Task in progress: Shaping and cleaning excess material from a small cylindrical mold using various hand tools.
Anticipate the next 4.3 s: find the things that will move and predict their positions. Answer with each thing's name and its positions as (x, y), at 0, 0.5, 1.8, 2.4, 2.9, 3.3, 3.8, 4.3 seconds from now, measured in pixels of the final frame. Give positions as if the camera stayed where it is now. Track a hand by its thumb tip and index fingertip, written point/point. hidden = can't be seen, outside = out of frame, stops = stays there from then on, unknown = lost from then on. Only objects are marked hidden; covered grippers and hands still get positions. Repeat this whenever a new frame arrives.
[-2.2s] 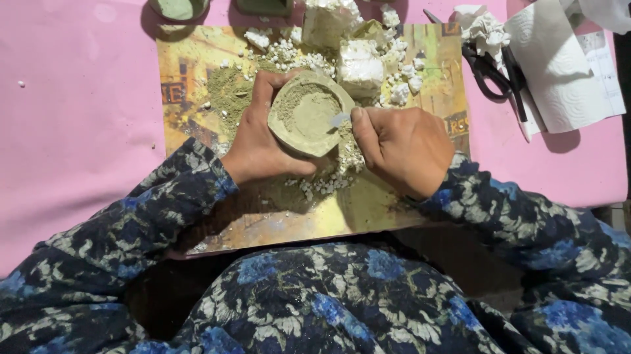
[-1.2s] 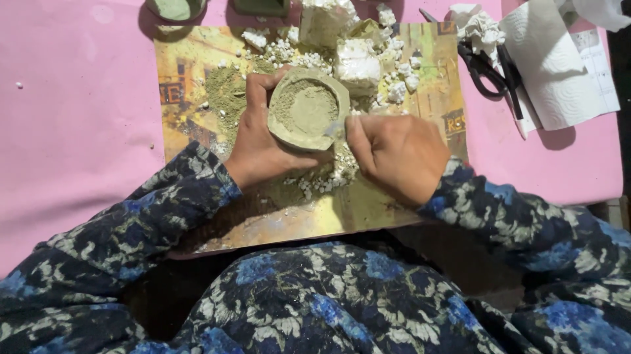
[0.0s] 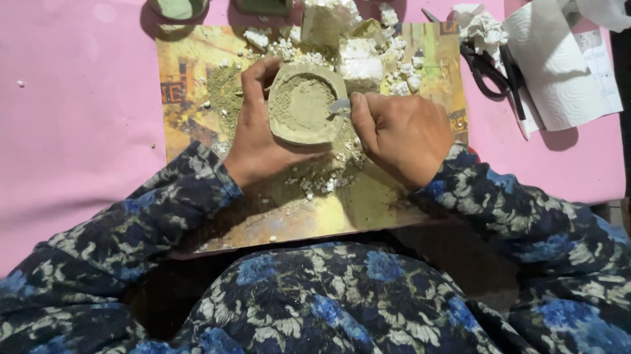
pale green cast mold with round recess: (307, 106) (311, 113) (299, 109) (309, 105) (319, 118) (319, 117) (307, 116) (315, 125)
red utility knife: (341, 105) (401, 95) (399, 114) (407, 114) (375, 110) (342, 126) (365, 136) (419, 122)
left hand: (333, 150)/(273, 57) (312, 184)/(252, 67) (302, 159)/(278, 64) (306, 105)/(337, 81) (298, 110)/(336, 75) (298, 117)/(335, 72) (284, 157)/(320, 72) (292, 163)/(318, 84)
right hand: (355, 99)/(371, 126) (388, 102)/(427, 121) (408, 114)/(414, 133) (417, 111)/(418, 130) (394, 101)/(389, 127) (354, 120)/(358, 133) (376, 129)/(367, 139) (393, 137)/(416, 126)

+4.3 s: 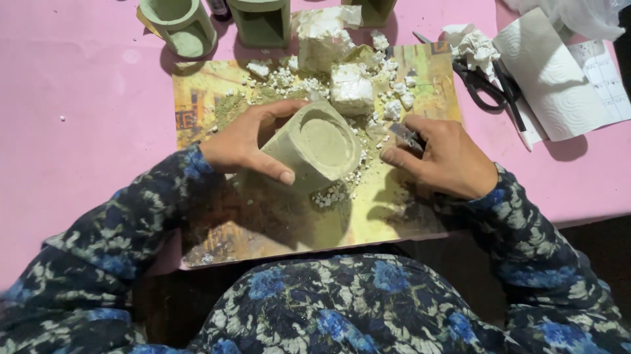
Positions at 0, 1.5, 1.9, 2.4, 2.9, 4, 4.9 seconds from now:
pale green cast mold with round recess: (311, 146) (306, 174) (300, 163) (300, 156) (303, 159) stops
red utility knife: (410, 139) (359, 150) (373, 123) (449, 118) (458, 134) (450, 133) (457, 142)
left hand: (290, 182)/(313, 108) (269, 220)/(312, 147) (275, 215)/(314, 123) (288, 199)/(313, 108) (297, 199)/(313, 115) (301, 198)/(314, 112) (303, 203)/(313, 115)
right hand: (386, 154)/(408, 143) (361, 168)/(302, 120) (371, 129)/(383, 125) (336, 134)/(357, 124) (342, 145)/(364, 142) (337, 135)/(363, 141) (338, 142)/(363, 144)

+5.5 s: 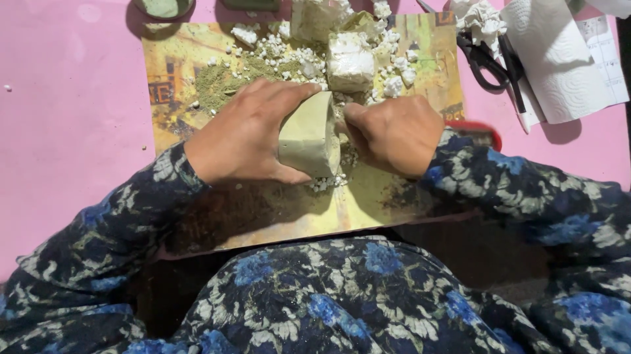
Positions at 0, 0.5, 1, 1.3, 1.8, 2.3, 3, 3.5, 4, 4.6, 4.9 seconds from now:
pale green cast mold with round recess: (308, 136) (309, 134) (311, 132) (310, 135) (311, 132) (311, 132) (312, 133) (312, 134) (310, 135) (304, 124) (276, 81)
red utility knife: (467, 129) (476, 138) (474, 139) (344, 153) (343, 148) (342, 143) (341, 135) (428, 187) (428, 197) (360, 125) (368, 122)
left hand: (304, 183)/(312, 85) (306, 184)/(315, 88) (308, 181)/(313, 85) (308, 181)/(316, 86) (311, 182)/(314, 84) (313, 183)/(313, 85) (310, 186)/(314, 85) (311, 186)/(313, 85) (310, 187)/(314, 86) (304, 145)/(310, 77) (264, 88)/(329, 105)
right hand: (342, 127)/(366, 127) (344, 129)/(365, 144) (344, 126)/(370, 140) (344, 143)/(371, 159) (343, 139)/(373, 155) (345, 133)/(373, 152) (344, 123)/(368, 137) (343, 146)/(372, 174) (344, 155)/(376, 174) (364, 124)/(384, 139) (372, 122)/(391, 137)

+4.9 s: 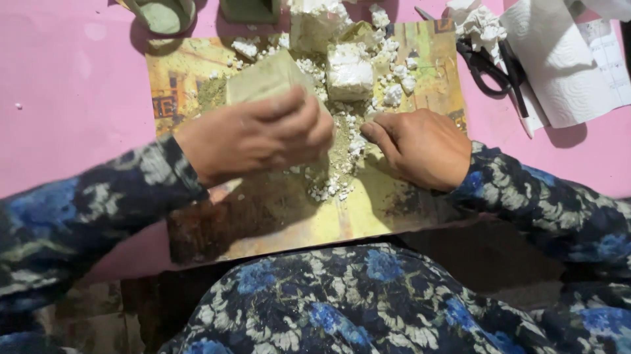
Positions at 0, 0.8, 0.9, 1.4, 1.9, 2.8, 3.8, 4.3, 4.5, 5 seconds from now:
pale green cast mold with round recess: (271, 90) (294, 114) (298, 115) (302, 116) stops
red utility knife: (363, 128) (466, 103) (459, 97) (457, 139) (462, 118) (456, 114) (337, 114) (337, 118) (337, 133) (334, 142)
left hand: (260, 97)/(323, 112) (297, 155)/(282, 71) (298, 159)/(287, 73) (300, 162)/(290, 75) (299, 161)/(294, 74) (300, 161)/(293, 79) (304, 160)/(296, 76) stops
right hand: (366, 127)/(385, 141) (344, 98)/(370, 104) (332, 91)/(358, 93) (353, 136)/(360, 135) (357, 116)/(367, 121) (342, 139)/(367, 141) (340, 112)/(374, 124) (342, 113)/(371, 133) (339, 127)/(370, 145) (337, 132)/(365, 148)

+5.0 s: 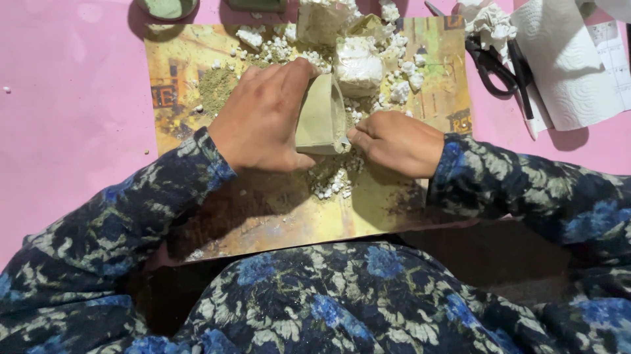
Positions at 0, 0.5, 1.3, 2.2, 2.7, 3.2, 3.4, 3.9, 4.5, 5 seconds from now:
pale green cast mold with round recess: (318, 115) (318, 114) (318, 117) (318, 115) (318, 116) (318, 119) (313, 114) (284, 127) (294, 141) (299, 155)
red utility knife: (345, 144) (347, 124) (347, 139) (349, 141) (423, 179) (424, 185) (423, 166) (384, 118) (361, 125) (359, 168)
left hand: (313, 159)/(312, 75) (312, 159)/(309, 78) (314, 160)/(311, 77) (314, 161)/(310, 78) (312, 159)/(310, 77) (313, 162)/(313, 79) (313, 161)/(304, 77) (284, 68)/(308, 88) (286, 111)/(323, 113) (281, 147)/(334, 108)
right hand: (349, 134)/(375, 151) (352, 117)/(377, 136) (350, 130)/(376, 147) (351, 126)/(376, 150) (353, 135)/(374, 150) (348, 142)/(376, 170) (360, 114)/(379, 139) (379, 128)/(403, 147) (317, 131)/(328, 101) (324, 164)/(336, 131)

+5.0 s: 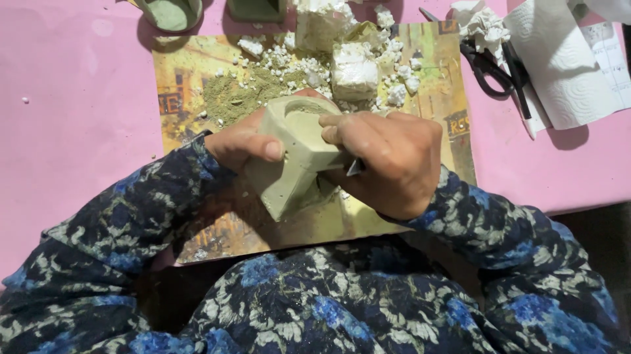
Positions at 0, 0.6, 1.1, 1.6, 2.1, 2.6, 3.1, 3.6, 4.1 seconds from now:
pale green cast mold with round recess: (296, 155) (296, 157) (295, 146) (298, 124) (296, 121) (302, 127) (305, 127) (314, 140) (326, 129)
red utility knife: (355, 167) (362, 189) (376, 170) (436, 114) (442, 116) (441, 125) (436, 135) (483, 140) (491, 145)
left hand: (277, 147)/(332, 109) (267, 162)/(339, 121) (266, 172)/(327, 110) (288, 171)/(308, 77) (297, 145)/(304, 84) (281, 177)/(288, 104) (301, 178)/(304, 89) (313, 165)/(316, 88) (325, 160)/(329, 84)
right hand: (321, 163)/(331, 131) (326, 180)/(329, 151) (319, 172)/(341, 122) (482, 22)/(426, 80) (455, 43)/(441, 80) (468, 72)/(452, 75) (431, 93)/(427, 99) (371, 130)/(397, 139) (373, 129)/(393, 131)

